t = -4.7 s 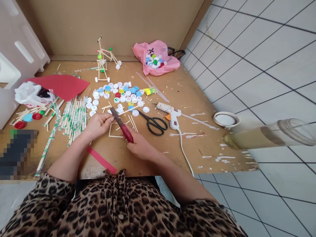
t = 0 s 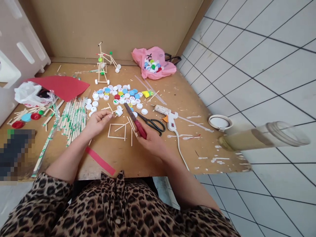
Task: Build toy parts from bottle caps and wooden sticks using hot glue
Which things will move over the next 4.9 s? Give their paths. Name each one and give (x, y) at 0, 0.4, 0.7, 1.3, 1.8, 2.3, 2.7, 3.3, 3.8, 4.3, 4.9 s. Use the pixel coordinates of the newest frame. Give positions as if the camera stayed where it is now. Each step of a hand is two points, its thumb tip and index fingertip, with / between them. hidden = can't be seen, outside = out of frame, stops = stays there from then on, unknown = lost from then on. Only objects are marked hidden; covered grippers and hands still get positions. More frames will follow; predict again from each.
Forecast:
red-handled pliers: (136, 122) (145, 128) (143, 129) (146, 139) stops
long wooden stick: (109, 115) (110, 114) (103, 113) (103, 116) (104, 116) (104, 118) (108, 121) (113, 124) stops
short wooden stick piece: (153, 96) (153, 96) (153, 96) (153, 96) (152, 98) (155, 86) (120, 114) (119, 117) stops
left hand: (114, 115)/(113, 118) (113, 113)/(113, 115) (108, 109)/(109, 110) (113, 111)/(109, 110) (113, 112)/(110, 111) (112, 112)/(111, 112) (116, 116)/(115, 114) (121, 121)/(118, 122) (122, 121)/(120, 123) (123, 121)/(121, 124) (121, 118)/(118, 120)
right hand: (137, 138)/(129, 120) (145, 139)/(144, 125) (143, 139)/(143, 126) (152, 125)/(148, 123) (154, 97)/(150, 99) (155, 89)/(151, 89) (116, 116)/(118, 115) (120, 120)/(119, 120) (121, 118)/(114, 120) (121, 118)/(113, 118) (121, 120)/(120, 119)

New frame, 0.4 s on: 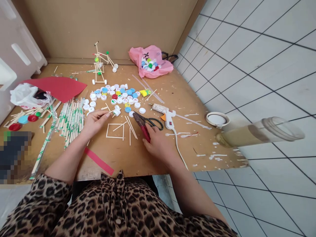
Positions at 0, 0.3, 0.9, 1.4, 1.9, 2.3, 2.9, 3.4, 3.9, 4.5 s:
red-handled pliers: (143, 127) (141, 129) (145, 138) stops
long wooden stick: (108, 114) (101, 113) (101, 116) (101, 116) (102, 118) (105, 121) (111, 123) stops
short wooden stick piece: (151, 95) (151, 95) (151, 95) (150, 97) (152, 84) (117, 113) (116, 117) stops
left hand: (111, 113)/(111, 115) (106, 109)/(107, 110) (110, 111)/(107, 110) (111, 112)/(108, 111) (110, 112)/(109, 112) (113, 115)/(113, 114) (119, 121)/(116, 121) (120, 121)/(118, 123) (121, 121)/(119, 123) (119, 118)/(116, 119)
right hand: (144, 138)/(142, 124) (142, 138)/(142, 125) (150, 124)/(147, 122) (152, 96)/(148, 97) (152, 88)/(149, 88) (114, 115)/(116, 114) (118, 119)/(117, 119) (119, 118)/(112, 120) (119, 118)/(111, 118) (119, 119)/(118, 119)

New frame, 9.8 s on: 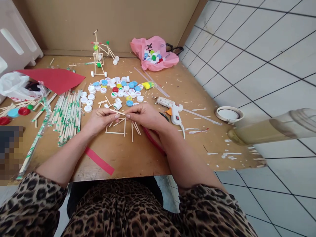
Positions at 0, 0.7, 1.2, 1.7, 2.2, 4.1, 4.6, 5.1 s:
red-handled pliers: (150, 137) (150, 137) (150, 137) (150, 137) (150, 137) (142, 97) (136, 105) (132, 109)
long wooden stick: (113, 120) (105, 107) (114, 118) (115, 118) (114, 100) (107, 93) (108, 90) (109, 90)
short wooden stick piece: (118, 113) (120, 111) (120, 118) (120, 119) (109, 107) (103, 104) stops
left hand: (124, 117)/(121, 115) (111, 103)/(109, 105) (121, 119)/(120, 118) (119, 119)/(119, 121) (115, 107)/(110, 109) (109, 102)/(105, 104) (110, 101)/(106, 104) (112, 100)/(107, 104)
right hand: (125, 115)/(119, 119) (128, 114)/(123, 117) (125, 119)/(117, 123) (124, 119)/(117, 124) (143, 112)/(139, 109) (141, 125)/(128, 107) (142, 122)/(130, 102) (142, 127)/(127, 104)

